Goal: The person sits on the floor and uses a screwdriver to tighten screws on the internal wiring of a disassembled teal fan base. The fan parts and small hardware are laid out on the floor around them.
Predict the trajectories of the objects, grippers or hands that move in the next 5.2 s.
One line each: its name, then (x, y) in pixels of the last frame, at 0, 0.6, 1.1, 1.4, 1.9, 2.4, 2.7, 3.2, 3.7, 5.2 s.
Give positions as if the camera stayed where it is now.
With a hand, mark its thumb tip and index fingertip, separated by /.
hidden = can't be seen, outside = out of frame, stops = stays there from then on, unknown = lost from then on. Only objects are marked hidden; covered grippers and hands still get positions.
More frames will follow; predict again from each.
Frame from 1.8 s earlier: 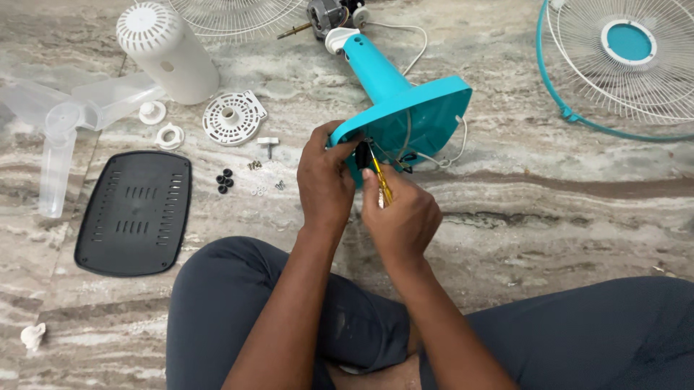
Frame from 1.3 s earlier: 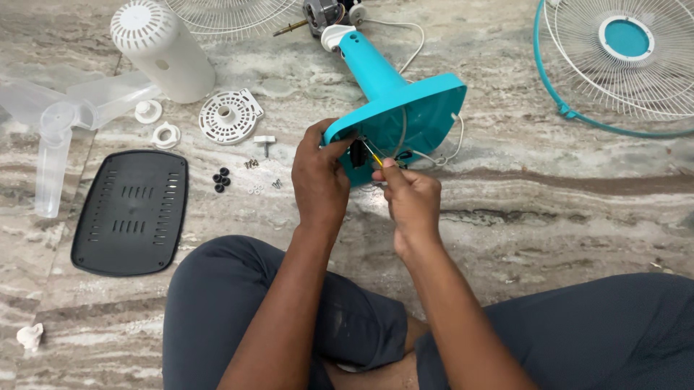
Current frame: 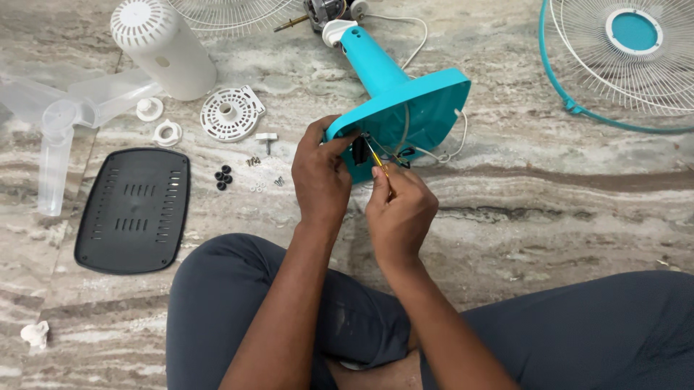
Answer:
yellow-handled screwdriver: (380, 166) (380, 165) (380, 179) (374, 186) (372, 168) (377, 159) (377, 162) (377, 172) (379, 161) (381, 163)
left hand: (334, 162)/(355, 131) (357, 151)/(358, 138) (376, 147)/(361, 159) (371, 149)/(359, 157) (350, 150)/(352, 142) (339, 160)/(355, 141) (364, 143)/(358, 149) (358, 143)/(356, 143) (345, 161)/(359, 143) (355, 148)/(363, 144)
right hand: (377, 168)/(380, 172) (392, 172)/(385, 159) (379, 174)/(386, 148) (392, 177)/(369, 182) (381, 172)/(365, 175) (382, 175)/(386, 156) (373, 175)/(383, 154) (386, 175)/(371, 176) (383, 172)/(383, 157) (379, 167)/(384, 154)

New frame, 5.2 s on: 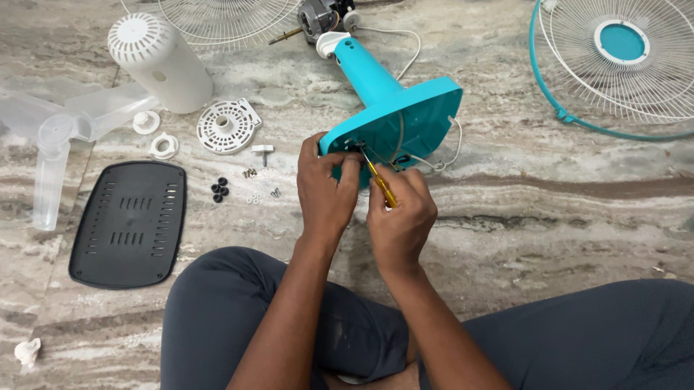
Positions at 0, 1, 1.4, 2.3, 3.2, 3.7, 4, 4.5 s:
left hand: (351, 161)/(359, 157) (363, 157)/(355, 163) (365, 157)/(358, 161) (371, 159)/(359, 164) (357, 168)/(359, 158) (357, 169)/(361, 159) (354, 174)/(362, 162) (369, 159)/(363, 162)
right hand: (375, 179)/(380, 166) (376, 185)/(377, 175) (374, 189)/(380, 168) (380, 180)/(387, 179) (378, 183)/(382, 180) (378, 181)/(385, 176) (383, 181)/(390, 180) (377, 183)/(384, 176)

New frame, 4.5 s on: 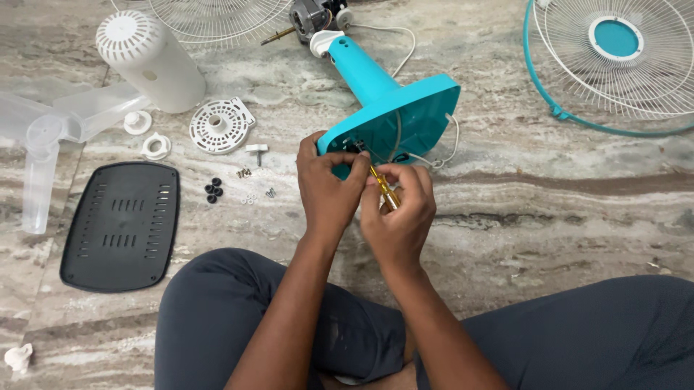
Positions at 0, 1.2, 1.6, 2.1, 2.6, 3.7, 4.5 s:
yellow-handled screwdriver: (378, 179) (378, 175) (378, 176) (380, 177) (399, 169) (385, 146) (386, 147)
left hand: (366, 157)/(360, 159) (353, 164)/(359, 153) (353, 163)/(359, 153) (350, 163)/(357, 152) (345, 175)/(358, 165) (337, 180)/(351, 176) (337, 179)/(348, 174)
right hand: (374, 180)/(381, 173) (391, 175)/(383, 169) (377, 181)/(395, 162) (375, 189)/(391, 165) (371, 170)/(380, 167) (363, 144)/(369, 169) (361, 151)/(366, 148)

